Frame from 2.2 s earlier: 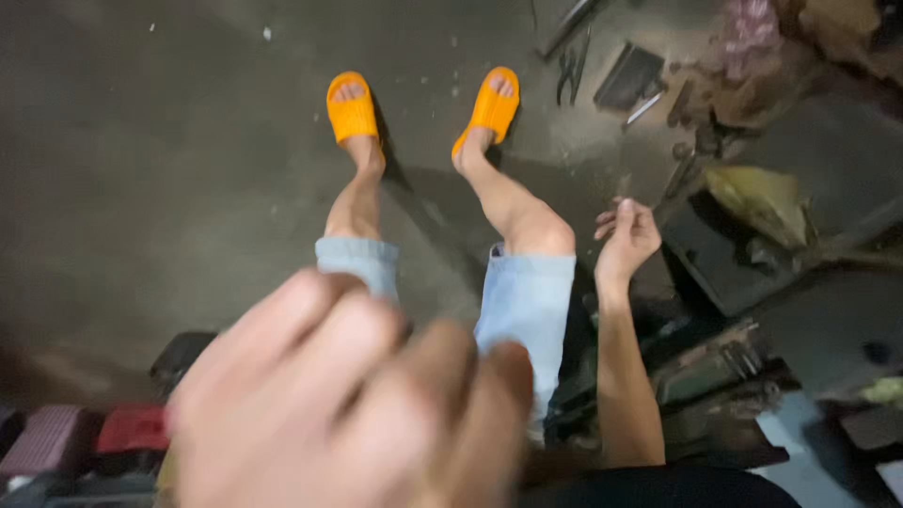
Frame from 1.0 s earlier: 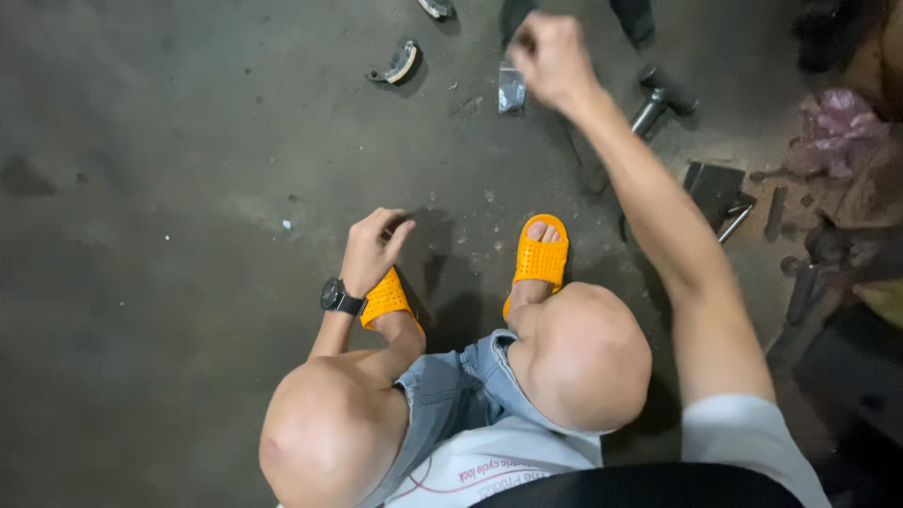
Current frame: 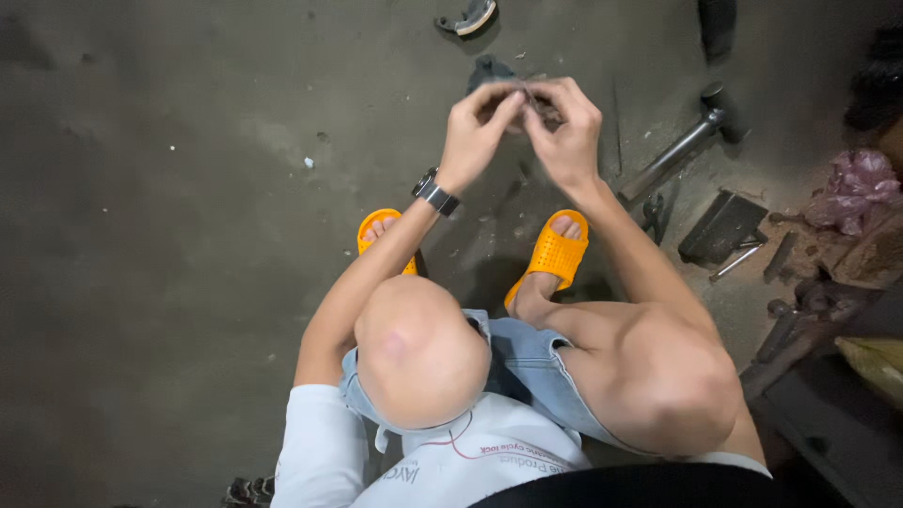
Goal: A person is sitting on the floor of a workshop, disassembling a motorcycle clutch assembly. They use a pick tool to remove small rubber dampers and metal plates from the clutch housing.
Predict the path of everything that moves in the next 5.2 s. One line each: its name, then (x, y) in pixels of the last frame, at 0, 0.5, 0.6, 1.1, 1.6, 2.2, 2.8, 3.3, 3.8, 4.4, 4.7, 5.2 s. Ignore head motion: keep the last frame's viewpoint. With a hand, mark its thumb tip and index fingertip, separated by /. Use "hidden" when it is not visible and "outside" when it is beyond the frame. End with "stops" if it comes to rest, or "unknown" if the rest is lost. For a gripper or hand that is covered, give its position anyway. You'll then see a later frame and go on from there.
small clear zip bag: (528, 103) (486, 78) (485, 78) (490, 81) (498, 93) (500, 99) (502, 98) (499, 102) (488, 105) (498, 115) (505, 125) (510, 115)
left hand: (518, 100)/(525, 90) (505, 99)/(512, 93) (517, 107)/(509, 92) (493, 96)/(500, 96) (503, 106)/(500, 114) (518, 118)/(508, 125) (502, 117)/(499, 123) (496, 120)/(491, 128) (494, 122)/(484, 132) (495, 135)/(495, 142) (516, 138)/(516, 99) (516, 134)/(521, 91)
right hand: (527, 101)/(524, 90) (511, 104)/(503, 76) (517, 118)/(502, 73) (502, 126)/(504, 84) (506, 119)/(506, 107) (516, 115)/(514, 113) (516, 112)/(511, 111) (509, 117)/(510, 122) (504, 126)/(507, 120) (512, 140)/(512, 140) (520, 134)/(521, 140) (513, 134)/(507, 124)

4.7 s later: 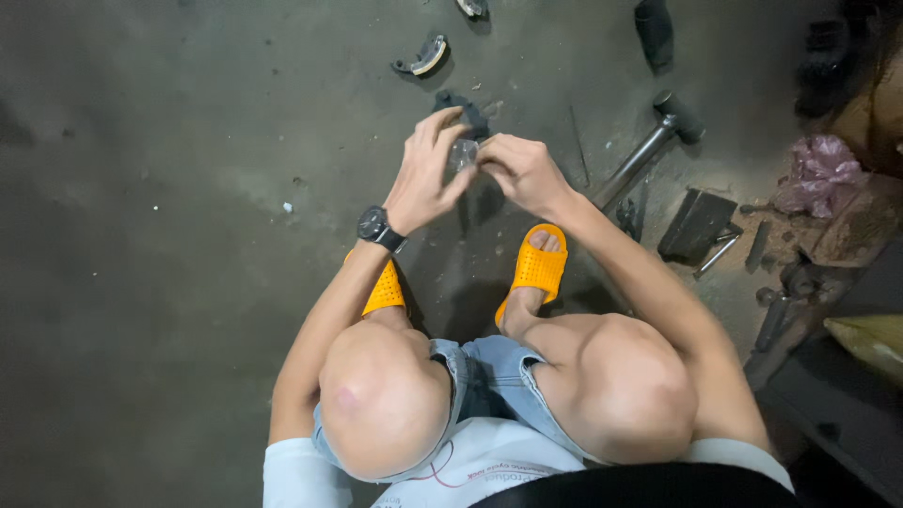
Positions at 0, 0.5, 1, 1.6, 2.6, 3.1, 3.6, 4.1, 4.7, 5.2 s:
small clear zip bag: (463, 154) (467, 143) (479, 139) hidden (448, 176) (450, 174) (342, 98) stops
small black rubber damper: hidden hidden hidden (521, 148) (521, 148) (521, 148) (523, 146) (490, 151) (439, 159) (469, 97)
small black rubber damper: hidden hidden hidden hidden (463, 184) (463, 182) hidden hidden (433, 166) hidden
left hand: (474, 165)/(469, 129) (476, 160)/(473, 121) (468, 148)/(473, 121) (466, 176)/(460, 171) (447, 183)/(440, 181) (440, 178)/(438, 168) (390, 149)/(396, 131) (436, 142)/(466, 150) (386, 129)/(464, 132) (407, 149)/(432, 140)
right hand: (479, 160)/(480, 166) (473, 161)/(466, 151) (511, 118)/(486, 119) (469, 141)/(462, 155) (462, 162)/(446, 175) (461, 168)/(445, 172) (516, 156)/(527, 141) (467, 149)/(468, 138) (446, 163)/(447, 155) (469, 97)/(468, 90)

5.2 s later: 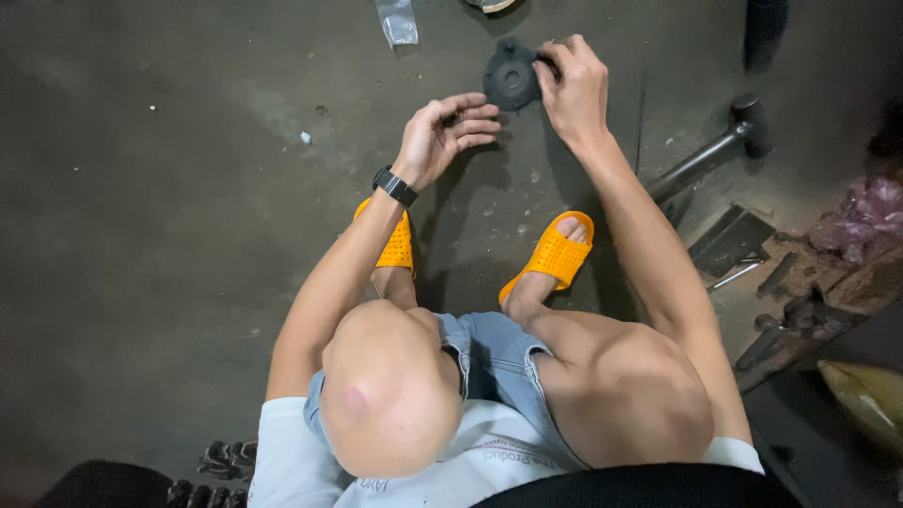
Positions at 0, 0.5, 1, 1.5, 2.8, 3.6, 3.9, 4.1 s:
small black rubber damper: hidden hidden hidden (472, 117) (454, 130) (481, 115) (483, 133) (483, 133)
left hand: (455, 106)/(485, 100) (459, 101)/(476, 114) (470, 112)/(476, 113) (467, 134)/(484, 98) (435, 94)/(482, 92) (463, 101)/(482, 96) (479, 137)/(482, 140) (479, 133)/(484, 140)
right hand: (538, 59)/(539, 49) (536, 59)/(540, 52) (534, 57)/(539, 51) (528, 60)/(533, 54) (515, 104)/(523, 111) (483, 120)/(487, 117) (483, 142)/(482, 127) (485, 138)/(486, 131)

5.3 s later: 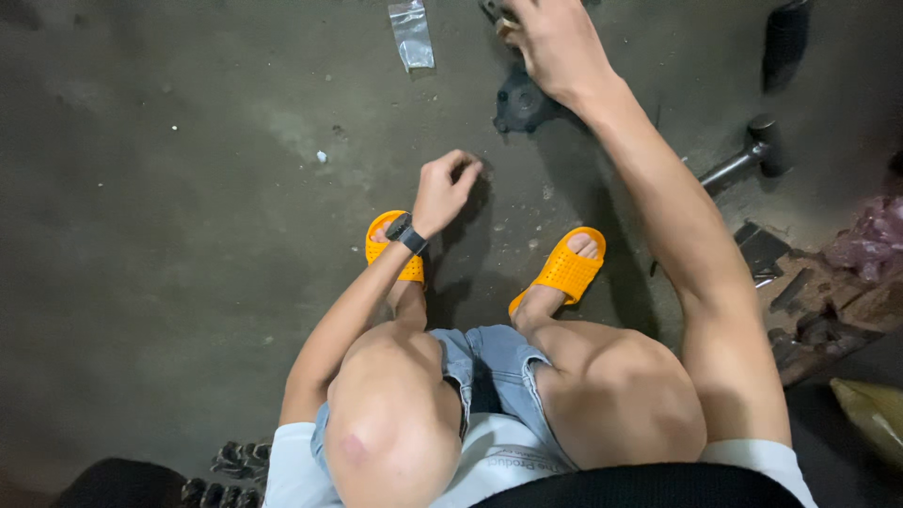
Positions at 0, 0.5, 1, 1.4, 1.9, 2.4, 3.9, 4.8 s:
dark round clutch plate: (525, 102) (525, 102) (525, 102) (528, 101) (538, 92) (539, 81) (550, 108) (550, 108)
curved clutch shoe: hidden (540, 195) (548, 162) (564, 146) (542, 138) (533, 138) (506, 130) (500, 83)
curved clutch shoe: hidden hidden hidden hidden hidden hidden (570, 129) (544, 167)
left hand: (476, 163)/(479, 170) (525, 180)/(516, 179) (539, 153)/(530, 149) (502, 134)/(495, 121) (504, 81)/(500, 80) (509, 86)/(507, 65) (488, 138)/(485, 132) (493, 111)/(472, 118)

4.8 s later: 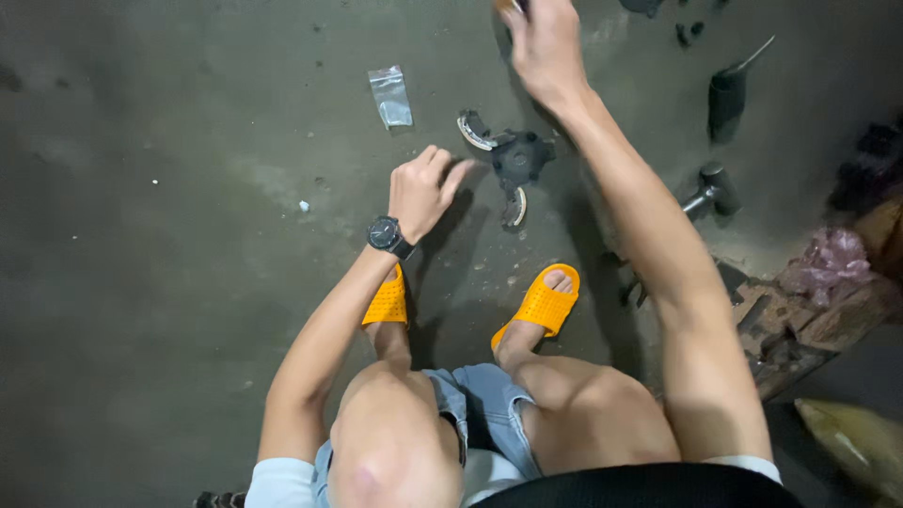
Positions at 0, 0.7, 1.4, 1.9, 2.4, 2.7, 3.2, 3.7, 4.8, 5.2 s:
dark round clutch plate: (519, 158) (519, 158) (519, 158) (519, 158) (519, 158) (525, 167) (524, 176) (516, 165) (521, 174) (525, 172)
curved clutch shoe: (474, 133) (474, 133) (474, 133) (488, 102) (529, 118) (503, 135) (505, 143) (528, 131) (551, 139) (565, 163)
curved clutch shoe: (516, 206) (516, 206) (516, 206) (516, 206) (516, 206) (516, 206) (516, 215) (486, 192) (493, 161) (494, 158)
curved clutch shoe: hidden (521, 233) (562, 169) (558, 157) (555, 145) (565, 152) (563, 157) (544, 187) (521, 211) (507, 212)
left hand: (470, 163)/(450, 169) (508, 221)/(498, 227) (489, 169)/(478, 162) (481, 137)/(503, 118) (500, 123)/(541, 105) (477, 167)/(501, 135) (498, 213)/(507, 148) (466, 167)/(512, 128) (497, 229)/(488, 185) (475, 228)/(482, 207)

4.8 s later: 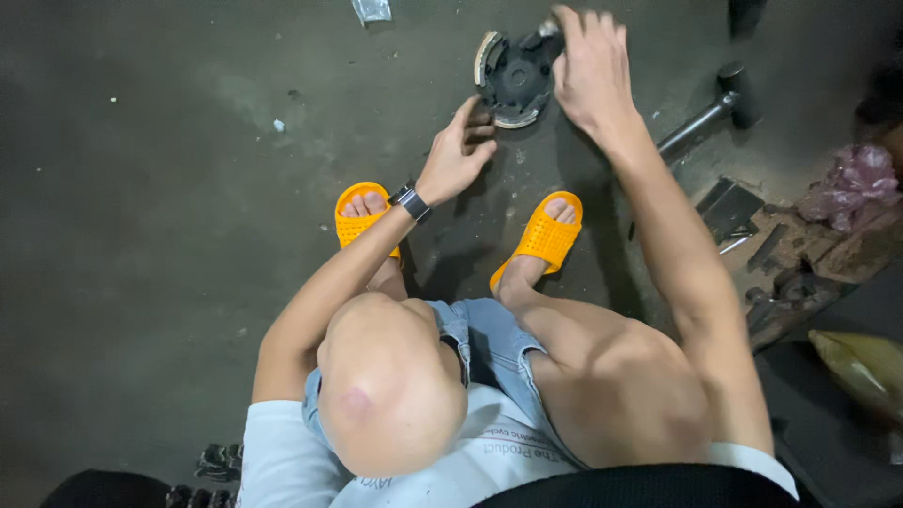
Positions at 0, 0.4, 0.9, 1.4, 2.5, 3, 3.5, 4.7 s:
dark round clutch plate: (518, 76) (522, 74) (517, 74) (497, 104) (512, 138) (523, 136) (516, 148) (520, 149)
curved clutch shoe: (550, 30) (566, 61) (561, 54) hidden hidden hidden hidden hidden
curved clutch shoe: (485, 56) (486, 58) (484, 60) (500, 68) (540, 98) (535, 87) (534, 107) (536, 111)
curved clutch shoe: (518, 119) (503, 123) (502, 123) (498, 139) (528, 180) (541, 175) (535, 184) (531, 188)
left hand: (492, 143)/(481, 94) (468, 143)/(475, 119) (454, 155)/(465, 140) (513, 182)/(483, 56) (543, 197)/(534, 78) (546, 225)/(528, 59) (543, 205)/(542, 82) (536, 209)/(541, 91)
right hand: (566, 56)/(554, 8) (496, 141)/(480, 46) (500, 134)/(491, 37) (494, 155)/(531, 43) (539, 165)/(555, 62) (537, 193)/(543, 68) (531, 184)/(540, 79) (515, 202)/(544, 86)

